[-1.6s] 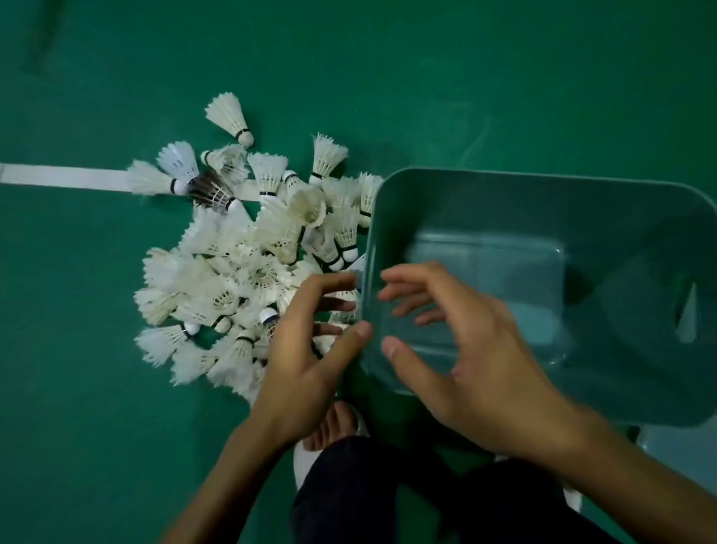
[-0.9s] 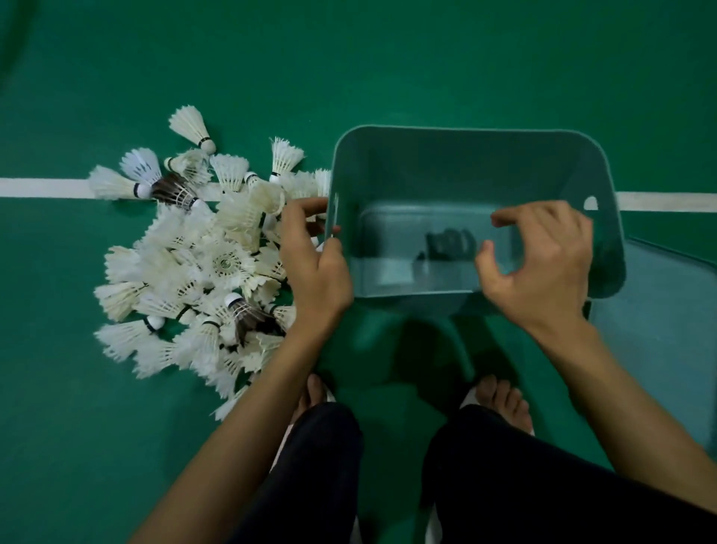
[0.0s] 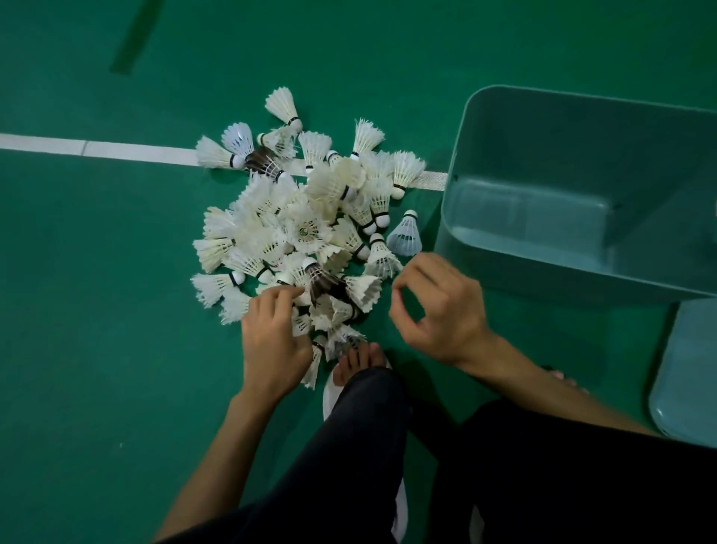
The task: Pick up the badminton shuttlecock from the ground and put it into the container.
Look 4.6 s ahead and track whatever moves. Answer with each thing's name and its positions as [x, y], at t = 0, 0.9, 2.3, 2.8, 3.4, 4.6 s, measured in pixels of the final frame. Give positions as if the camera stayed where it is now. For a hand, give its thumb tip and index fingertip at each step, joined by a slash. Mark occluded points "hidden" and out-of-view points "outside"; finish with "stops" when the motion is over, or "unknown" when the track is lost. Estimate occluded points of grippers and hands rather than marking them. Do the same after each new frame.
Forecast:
white feather shuttlecock: [362, 292] [383, 288] [480, 186] [476, 193] stops
white feather shuttlecock: [329, 312] hidden [511, 248] [540, 234] [530, 195] [511, 198]
black feather shuttlecock: [322, 279] [356, 305] hidden [505, 247] hidden [542, 207]
left hand: [294, 341]/[301, 295] [381, 327]/[363, 289] [518, 264]/[495, 237] [554, 238]/[527, 240] [502, 234]/[467, 190] [486, 218]/[484, 195]
right hand: [397, 286]/[401, 288] [385, 296]/[382, 282] [495, 176]/[508, 177] [546, 255]/[529, 216] [532, 180]/[544, 189] [556, 200]/[558, 202]

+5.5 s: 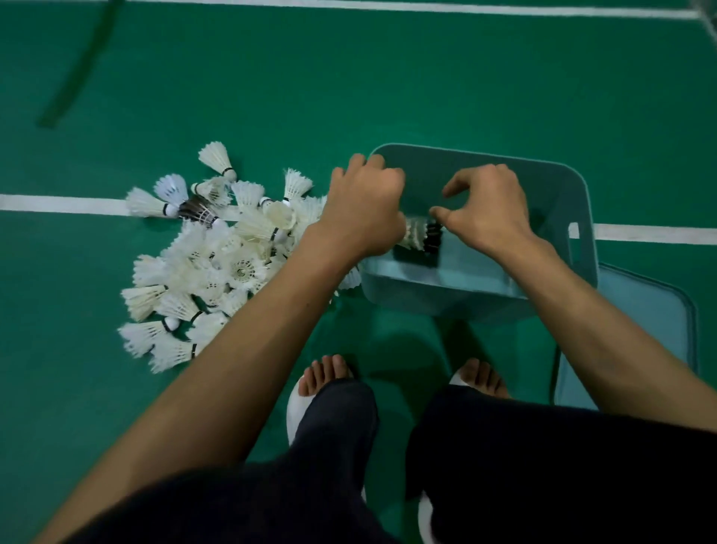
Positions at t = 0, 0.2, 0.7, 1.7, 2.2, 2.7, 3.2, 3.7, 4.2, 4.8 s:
white feather shuttlecock: hidden hidden [267, 363] [260, 363] [281, 313] [355, 151] [485, 219] [447, 230] stops
white feather shuttlecock: hidden hidden [252, 333] [252, 333] [270, 324] [325, 197] [424, 231] [424, 244] [443, 249] [484, 238]
white feather shuttlecock: hidden hidden [226, 308] [226, 308] [245, 315] [297, 214] [339, 233] [372, 248] [399, 260] [410, 274]
left hand: [392, 207]/[388, 190] [342, 211]/[332, 195] [231, 364]/[251, 326] [220, 324]/[231, 337] [265, 321]/[257, 327] [308, 195]/[302, 209] [421, 209]/[420, 210] [417, 235]/[424, 240] [432, 236]/[439, 238] [479, 241]/[439, 258]
right hand: [429, 208]/[446, 195] [362, 203]/[374, 195] [296, 334]/[280, 322] [262, 354]/[264, 343] [283, 308]/[280, 307] [384, 159]/[381, 159] [502, 212]/[499, 204] [452, 222]/[462, 220] [456, 229]/[451, 221] [503, 230]/[502, 231]

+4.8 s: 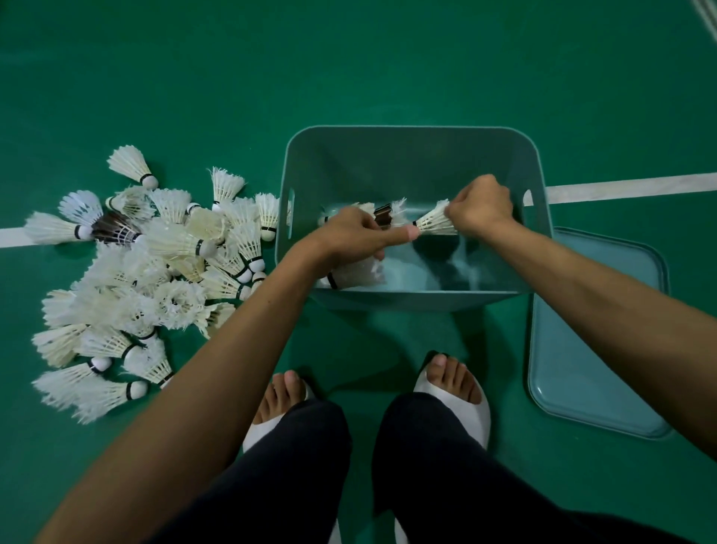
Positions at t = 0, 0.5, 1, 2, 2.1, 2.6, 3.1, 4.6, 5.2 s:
white feather shuttlecock: [437, 220] [408, 214] [410, 213] [412, 211] [412, 211] [413, 219] hidden [414, 216] [414, 216]
white feather shuttlecock: [352, 275] [343, 277] [359, 261] [430, 214] [428, 213] [431, 219] hidden [431, 217] [431, 217]
white feather shuttlecock: hidden hidden hidden hidden hidden hidden hidden [198, 296] [376, 150]
frayed white shuttlecock: hidden hidden hidden [179, 304] [179, 304] [179, 304] [179, 304] [166, 293] [316, 176]
left hand: [420, 230]/[384, 251] [397, 236]/[365, 276] [376, 180]/[394, 219] [344, 245]/[361, 223] [343, 241]/[361, 215] [341, 235]/[358, 218] [276, 229]/[300, 217] [186, 297]/[172, 282] [334, 186]/[311, 153]
right hand: [455, 208]/[455, 209] [420, 204]/[421, 209] [402, 223]/[392, 218] [428, 206]/[429, 204] [430, 207]/[432, 203] [428, 204]/[435, 206] [332, 195]/[335, 199] [202, 297]/[195, 283] [397, 134]/[394, 134]

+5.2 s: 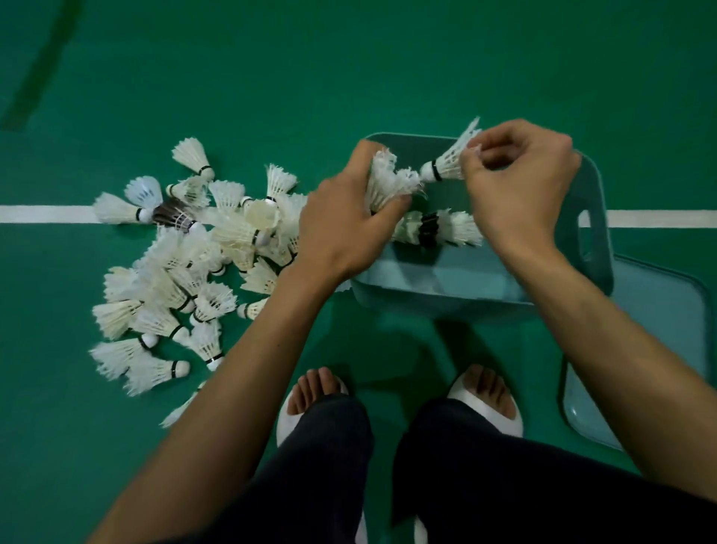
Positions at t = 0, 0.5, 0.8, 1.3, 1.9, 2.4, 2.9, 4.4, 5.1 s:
white feather shuttlecock: [453, 159] [479, 212] [488, 230] stops
frayed white shuttlecock: [390, 179] [428, 235] [425, 253] [450, 227] [478, 229] [497, 229] hidden [504, 230] [504, 230]
white feather shuttlecock: [379, 196] [399, 280] [396, 281] [418, 267] [405, 275] [395, 281] [409, 248] [379, 261] [379, 261]
left hand: [410, 190]/[389, 158] [422, 244]/[402, 221] [418, 258]/[407, 251] [457, 240]/[440, 235] [452, 281]/[415, 239] [432, 268]/[409, 223] [439, 194]/[419, 227] [236, 300]/[244, 276] [237, 346]/[200, 352]
right hand: [473, 146]/[469, 146] [509, 214]/[514, 208] [493, 218]/[502, 216] [476, 194]/[480, 207] [532, 228]/[532, 216] [504, 229]/[503, 228] [466, 217]/[460, 214] [373, 209]/[371, 217] [268, 321]/[258, 303]

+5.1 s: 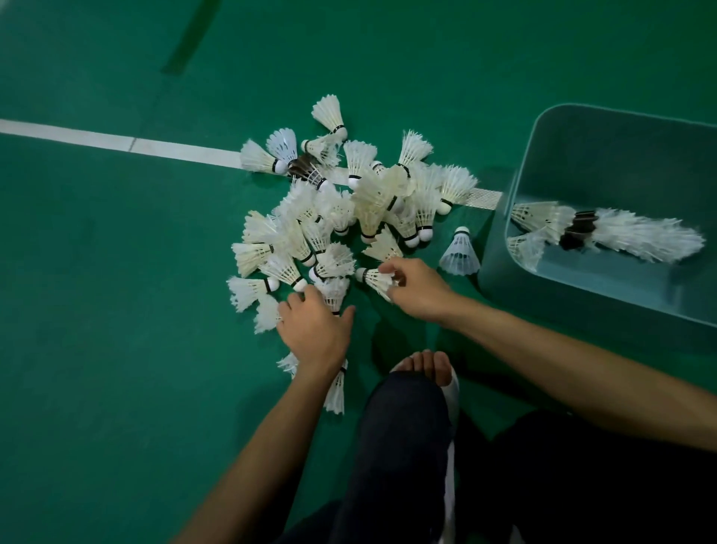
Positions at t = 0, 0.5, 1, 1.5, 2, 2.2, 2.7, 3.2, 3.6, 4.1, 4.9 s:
white feather shuttlecock: [379, 280] [404, 266] [629, 166] hidden hidden hidden hidden hidden hidden hidden hidden
bunch of white shuttlecocks: [332, 280] [357, 273] [459, 162] [597, 216] [594, 220] [601, 223] [576, 225] [574, 229] [569, 241] [580, 244] [592, 264]
left hand: [351, 308]/[317, 306] [361, 295]/[355, 273] [481, 196]/[447, 186] [576, 236]/[589, 201] [579, 247]/[583, 218] [615, 257]/[603, 226] [582, 245]/[592, 222] [551, 223]/[563, 220] [558, 232]/[561, 210] [564, 231]/[581, 214] [532, 252]/[545, 254]
right hand: [390, 290]/[379, 270] [421, 259]/[409, 246] [651, 168]/[675, 156] [609, 237]/[596, 237] [616, 225]/[622, 229] [664, 187]/[656, 232] [637, 245]/[649, 253] [615, 249]/[640, 252] [592, 273]/[595, 275] [603, 257]/[608, 262] [630, 271]/[642, 267]

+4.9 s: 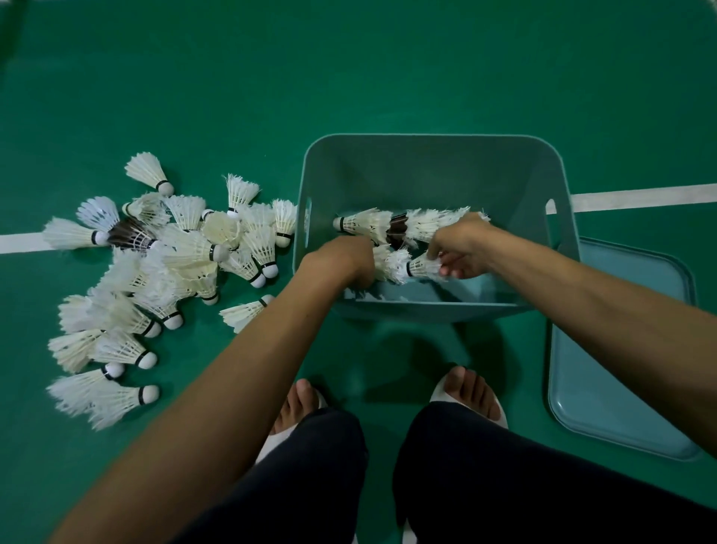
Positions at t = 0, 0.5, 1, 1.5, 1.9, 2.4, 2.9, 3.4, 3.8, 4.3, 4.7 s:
white feather shuttlecock: [245, 313] [245, 313] [243, 317] [241, 321] [238, 316] [253, 296] [259, 292] [231, 270] [331, 184] [452, 249] [431, 260]
pair of cream-white shuttlecocks: hidden hidden [187, 273] [187, 273] [184, 262] [142, 258] [170, 217] [143, 226] [212, 127] [397, 192] [390, 198]
left hand: [350, 268]/[356, 270] [358, 263]/[364, 266] [270, 226]/[301, 213] [214, 304]/[211, 316] [215, 272]/[210, 285] [172, 263]/[190, 278] [200, 222]/[213, 230] [169, 230]/[188, 246] [230, 143]/[252, 157] [403, 203]/[373, 227] [396, 214]/[377, 235]
right hand: [436, 262]/[443, 257] [407, 257]/[417, 253] [356, 174]/[368, 148] [248, 342]/[243, 334] [256, 345]/[243, 334] [274, 337]/[244, 311] [279, 337]/[246, 295] [235, 302]/[232, 279] [312, 172]/[325, 187] [460, 227]/[476, 235] [447, 250]/[433, 255]

